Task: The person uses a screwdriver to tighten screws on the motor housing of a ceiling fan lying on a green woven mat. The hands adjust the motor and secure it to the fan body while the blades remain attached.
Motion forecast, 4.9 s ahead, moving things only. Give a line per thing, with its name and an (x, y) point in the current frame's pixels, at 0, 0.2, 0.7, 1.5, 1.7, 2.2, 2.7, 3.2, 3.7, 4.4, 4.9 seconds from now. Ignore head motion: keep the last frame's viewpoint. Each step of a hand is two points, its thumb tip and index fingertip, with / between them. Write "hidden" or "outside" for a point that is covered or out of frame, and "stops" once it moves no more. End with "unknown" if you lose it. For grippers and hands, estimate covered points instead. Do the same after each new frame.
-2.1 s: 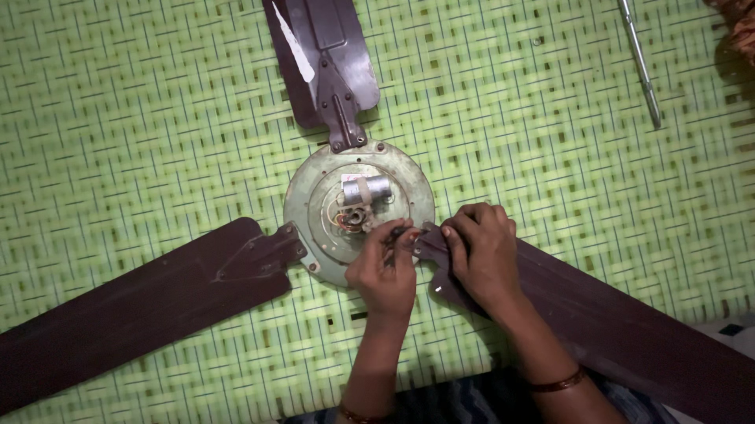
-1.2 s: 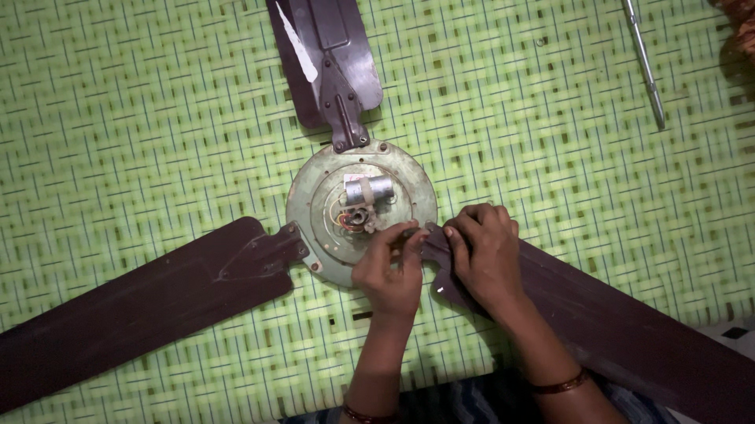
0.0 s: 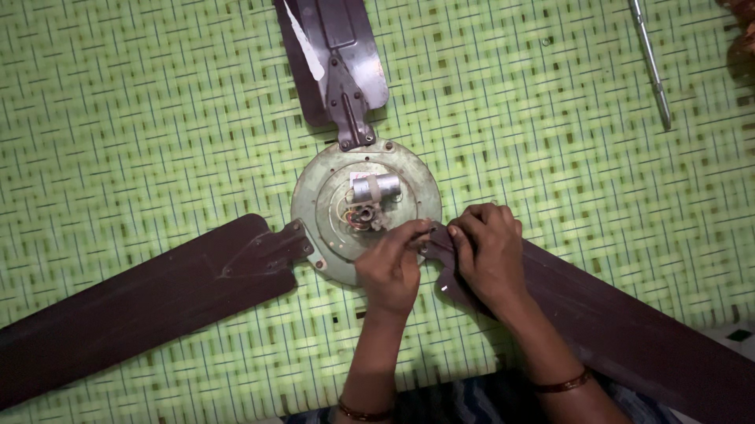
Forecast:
small metal screw: (429, 230) (430, 230) (428, 231) (425, 232) (429, 231) (428, 228) (430, 230) (427, 228) (434, 232) (435, 235) (444, 237)
left hand: (415, 234)/(423, 219) (411, 238)/(424, 223) (424, 233)/(414, 226) (420, 229)/(403, 212) (425, 230)/(406, 211) (422, 229)/(423, 217) (426, 232)/(427, 215) (421, 230)/(420, 214) (412, 241)/(427, 223) (414, 247)/(429, 227) (432, 244)/(433, 234)

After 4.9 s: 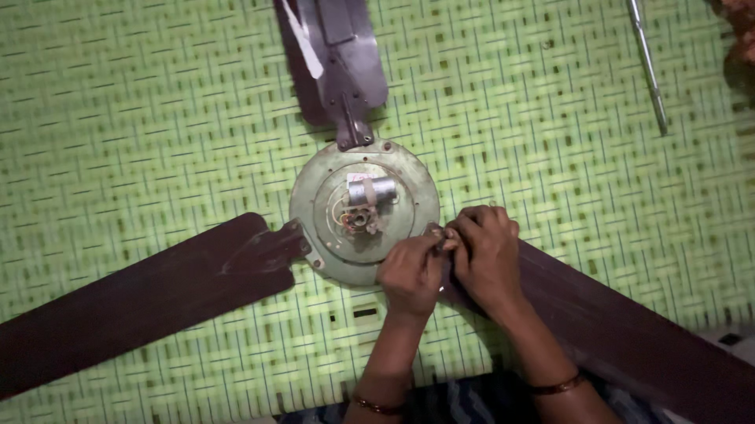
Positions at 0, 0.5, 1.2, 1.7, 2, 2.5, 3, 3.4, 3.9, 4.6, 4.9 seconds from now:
small metal screw: (445, 238) (435, 240) (430, 230) stops
left hand: (433, 244)/(434, 235) (445, 239)/(425, 236) (427, 233)/(421, 223) (414, 232)/(411, 217) (417, 229)/(412, 218) (425, 233)/(420, 222) (431, 234)/(420, 223) (424, 232)/(415, 219) (419, 231)/(413, 220) (425, 229)/(412, 224) (426, 231)/(421, 218)
right hand: (451, 233)/(451, 227) (443, 250)/(435, 223) (450, 237)/(459, 206) (450, 232)/(448, 224) (451, 231)/(448, 223) (450, 231)/(448, 224) (450, 230)/(450, 224) (431, 278)/(453, 219) (426, 265)/(446, 231) stops

